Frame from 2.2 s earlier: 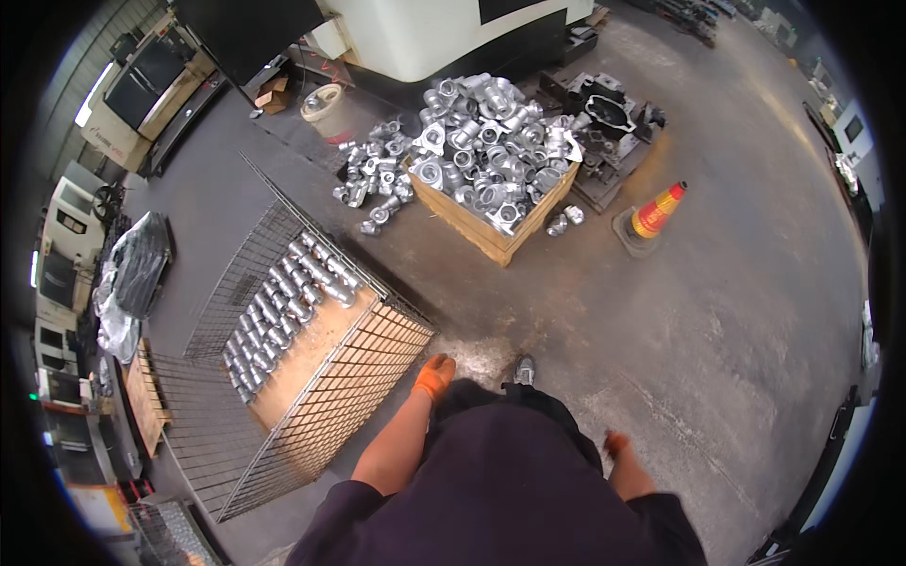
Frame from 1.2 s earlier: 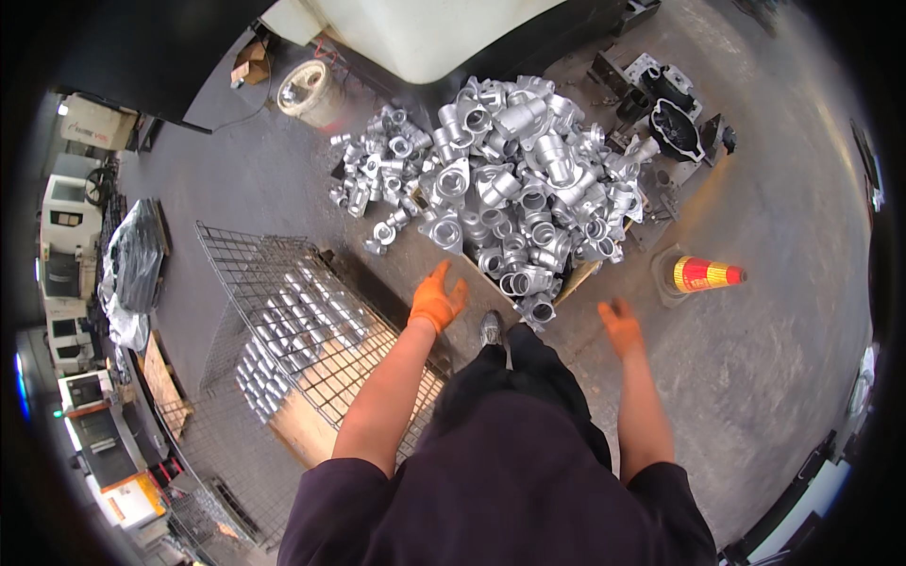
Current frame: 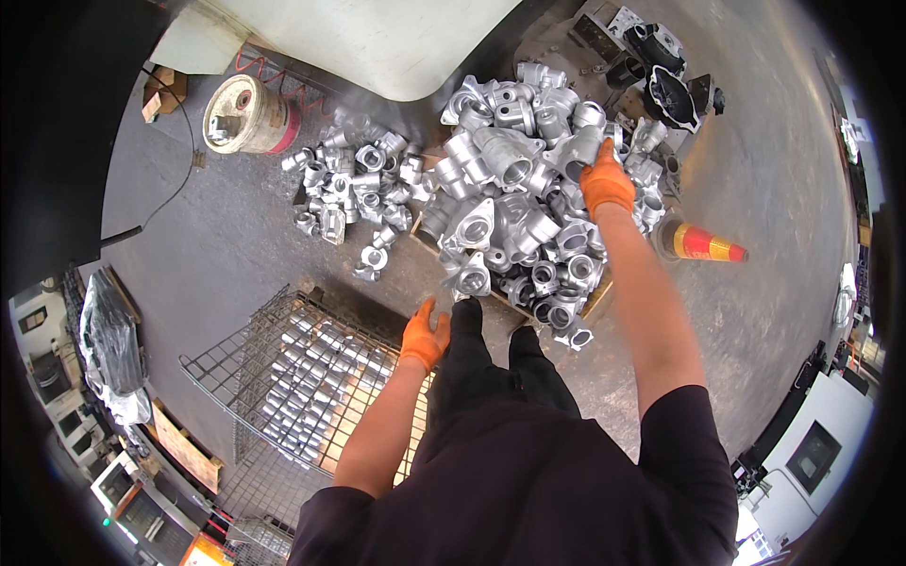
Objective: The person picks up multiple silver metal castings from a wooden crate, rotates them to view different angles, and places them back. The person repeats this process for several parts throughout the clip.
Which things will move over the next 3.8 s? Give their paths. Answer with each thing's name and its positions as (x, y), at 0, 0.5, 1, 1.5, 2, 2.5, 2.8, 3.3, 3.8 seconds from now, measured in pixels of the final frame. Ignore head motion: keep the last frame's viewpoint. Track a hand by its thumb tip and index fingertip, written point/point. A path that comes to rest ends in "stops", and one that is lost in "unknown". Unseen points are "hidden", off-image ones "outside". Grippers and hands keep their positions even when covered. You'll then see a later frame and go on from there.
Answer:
silver casting with triangular flange: (578, 149) (594, 163) (607, 172) (442, 236) (416, 195) (416, 174) (416, 174) (416, 174) hidden
silver casting with triangular flange: (505, 153) (512, 150) (508, 166) (360, 259) (364, 217) (391, 192) (378, 169) (378, 169) hidden
silver elbow casting: hidden hidden hidden hidden (469, 156) (469, 156) (475, 160) (475, 167) (475, 183)
left hand: (444, 316)/(431, 298) (515, 173)/(488, 144) (493, 183)/(476, 155) (353, 288)/(361, 280) (362, 223)/(364, 223) (388, 206)/(383, 197) (409, 190)/(405, 176) (455, 191)/(442, 151) (461, 221)/(448, 158)
right hand: (586, 168)/(613, 142) (607, 175)/(612, 169) (613, 208)/(610, 210) (470, 249)/(468, 248) (413, 204)/(410, 209) (420, 207)/(422, 194) (475, 182)/(497, 152) (474, 194)/(494, 170) (473, 208)/(477, 182)

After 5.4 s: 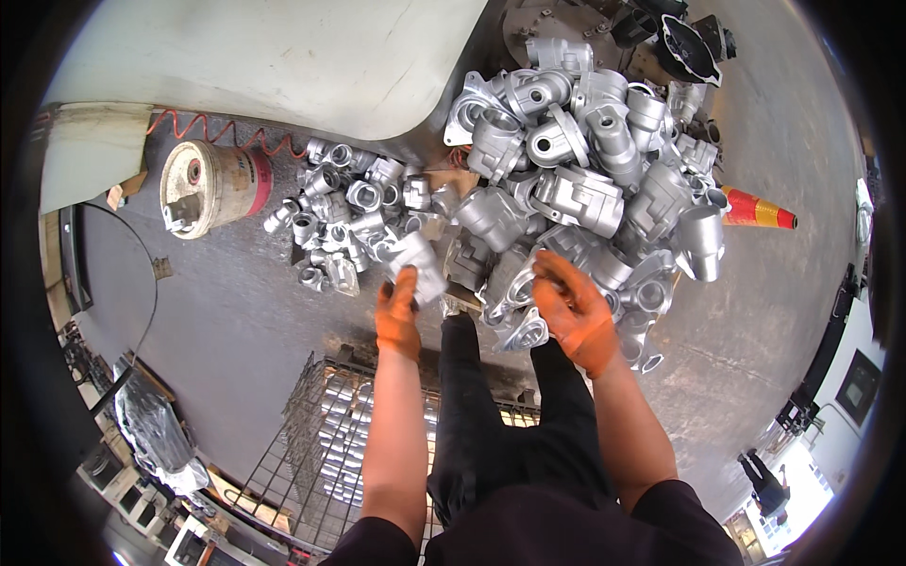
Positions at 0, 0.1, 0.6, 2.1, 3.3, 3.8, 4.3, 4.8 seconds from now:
silver elbow casting: (415, 266) (395, 266) (408, 216) hidden hidden hidden hidden hidden
silver elbow casting: (493, 216) (493, 216) (493, 216) (403, 227) hidden hidden hidden hidden
silver elbow casting: (556, 139) (556, 139) (556, 139) (556, 139) (556, 252) (556, 246) (464, 252) (389, 237)
left hand: (414, 274)/(404, 271) (401, 255)/(379, 266) (421, 228)/(396, 228) (423, 235)/(408, 239) (514, 270)/(533, 218) (499, 249)/(536, 231) (417, 269)/(446, 245) (389, 225)/(372, 253)
right hand: (538, 295)/(544, 259) (558, 267)/(569, 233) (583, 254)/(594, 228) (593, 256)/(606, 231) (578, 291)/(580, 259) (591, 279)/(603, 227) (597, 255)/(611, 226) (600, 185)/(616, 170)

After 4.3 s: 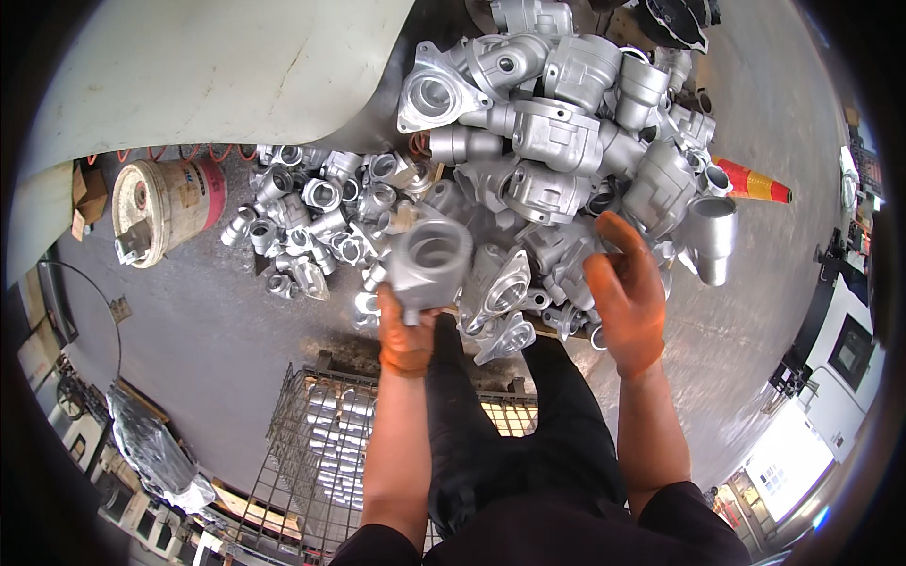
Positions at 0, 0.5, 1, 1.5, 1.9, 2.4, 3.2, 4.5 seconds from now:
silver elbow casting: (429, 263) (349, 238) (337, 220) (341, 250) (350, 248) (350, 248) (350, 248) hidden
silver elbow casting: (388, 168) (388, 168) (388, 168) (388, 168) (388, 168) (386, 169) (366, 194) (360, 342)
left hand: (374, 291)/(408, 252) (347, 226)/(334, 257) (337, 209)/(323, 242) (370, 242)/(358, 242) (394, 229)/(377, 223) (395, 184)/(369, 183) (383, 210)/(377, 204) (340, 385)/(329, 363)
right hand: (595, 265)/(609, 223) (593, 170)/(609, 148) (601, 184)/(600, 158) (599, 193)/(604, 164) (606, 198)/(596, 170) (627, 207)/(621, 172) (630, 235)/(632, 202) (572, 412)/(585, 340)

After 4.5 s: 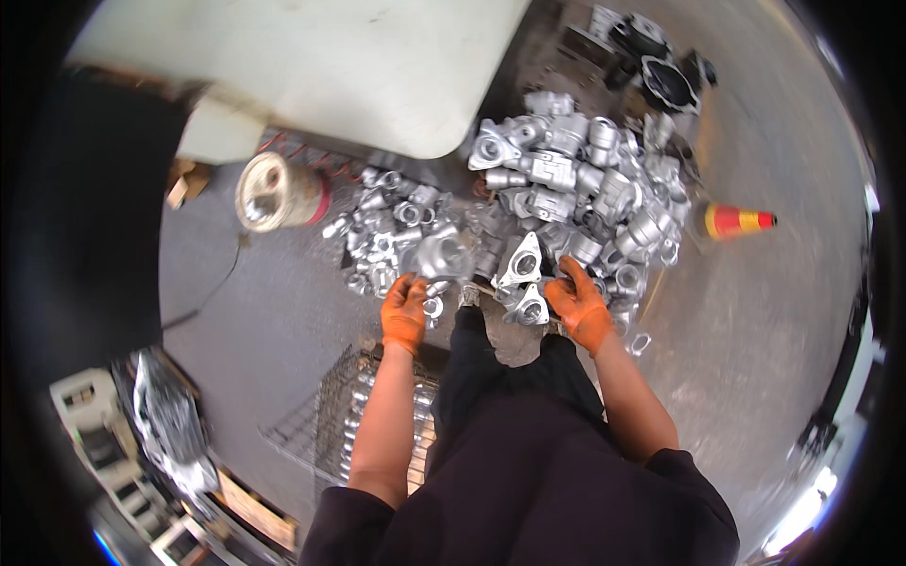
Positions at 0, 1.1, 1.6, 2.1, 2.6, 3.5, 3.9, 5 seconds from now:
silver elbow casting: (442, 255) (435, 198) hidden hidden hidden hidden hidden hidden
silver casting with triangular flange: (521, 262) (521, 262) (521, 262) (523, 262) (491, 269) (406, 243) hidden hidden
silver casting with triangular flange: (529, 306) (529, 306) (529, 306) (529, 306) (513, 324) (443, 280) (433, 208) hidden
silver elbow casting: (486, 252) (486, 252) (486, 252) (486, 252) (486, 252) (486, 252) (486, 252) (489, 271)
left hand: (422, 283)/(416, 274) (436, 212)/(431, 208) (497, 246)/(494, 231) (524, 270)/(506, 245) (490, 268)/(485, 255) (405, 252)/(394, 247) (393, 208)/(390, 205) (464, 263)/(469, 241)
right hand: (549, 289)/(561, 263) (583, 212)/(589, 210) (554, 278)/(559, 273) (546, 320)/(562, 320) (530, 329)/(537, 331) (459, 282)/(456, 289) (431, 253)/(431, 249) (505, 271)/(507, 258)

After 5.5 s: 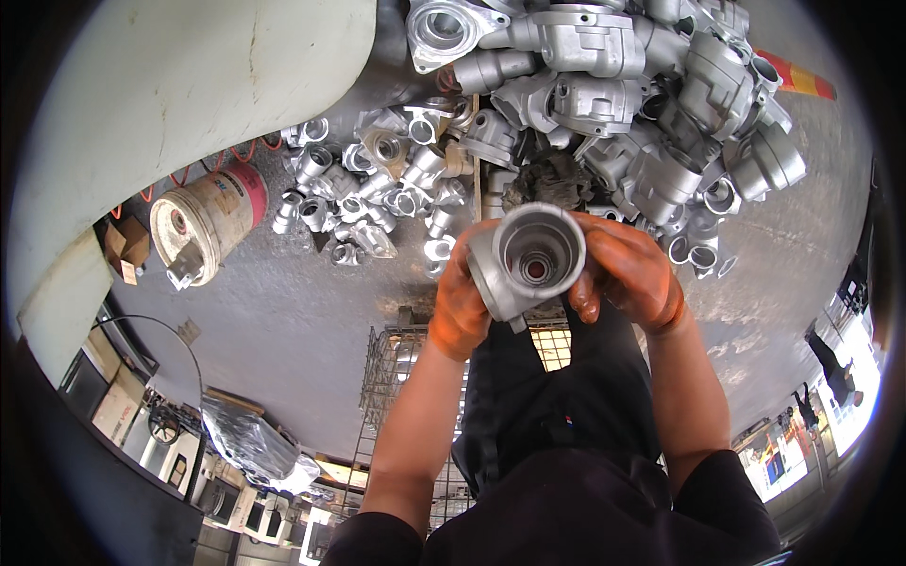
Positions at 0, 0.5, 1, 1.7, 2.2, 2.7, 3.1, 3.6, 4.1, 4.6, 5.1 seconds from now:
silver elbow casting: (524, 262) (556, 259) (576, 263) (583, 252) (582, 232) (595, 234) (598, 227) (511, 231) (359, 189) (342, 160) (339, 159)
silver elbow casting: (487, 139) (487, 139) (487, 139) (487, 139) (487, 139) (487, 139) (487, 139) (487, 139) (487, 139) (487, 139) (486, 172)
left hand: (505, 264)/(503, 225) (510, 275)/(495, 233) (522, 284)/(500, 239) (546, 273)/(533, 235) (553, 265)/(524, 236) (557, 272)/(526, 230) (574, 281)/(544, 225) (498, 262)/(482, 245) (353, 190)/(346, 202) (352, 179)/(340, 167) (438, 204)/(434, 167)
right hand: (599, 236)/(558, 224) (632, 267)/(598, 206) (627, 270)/(604, 222) (633, 307)/(626, 234) (609, 323)/(615, 245) (606, 318)/(604, 298) (615, 288)/(608, 246) (546, 285)/(546, 247) (522, 246)/(526, 217) (500, 181)/(520, 158) (518, 190)/(522, 181)

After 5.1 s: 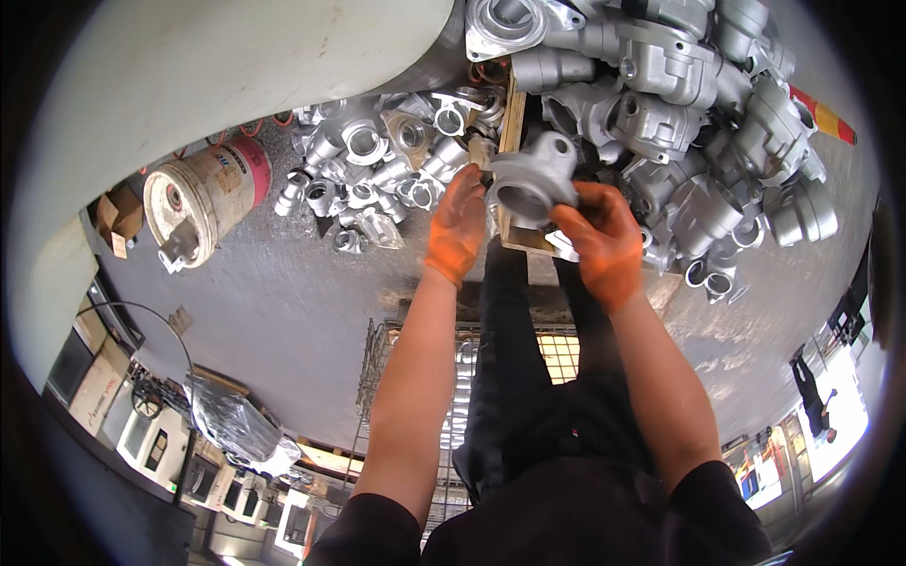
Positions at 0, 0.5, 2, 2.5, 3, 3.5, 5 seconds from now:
silver elbow casting: (534, 181) (666, 307) (834, 358) (719, 239) (710, 201) (717, 198) hidden
left hand: (471, 206)/(467, 165) (638, 392)/(614, 230) unknown
right hand: (568, 206)/(569, 195) (747, 351)/(708, 316) (818, 419)/(835, 388) (722, 243)/(724, 246) (714, 219)/(715, 217) (752, 233)/(749, 235) unknown

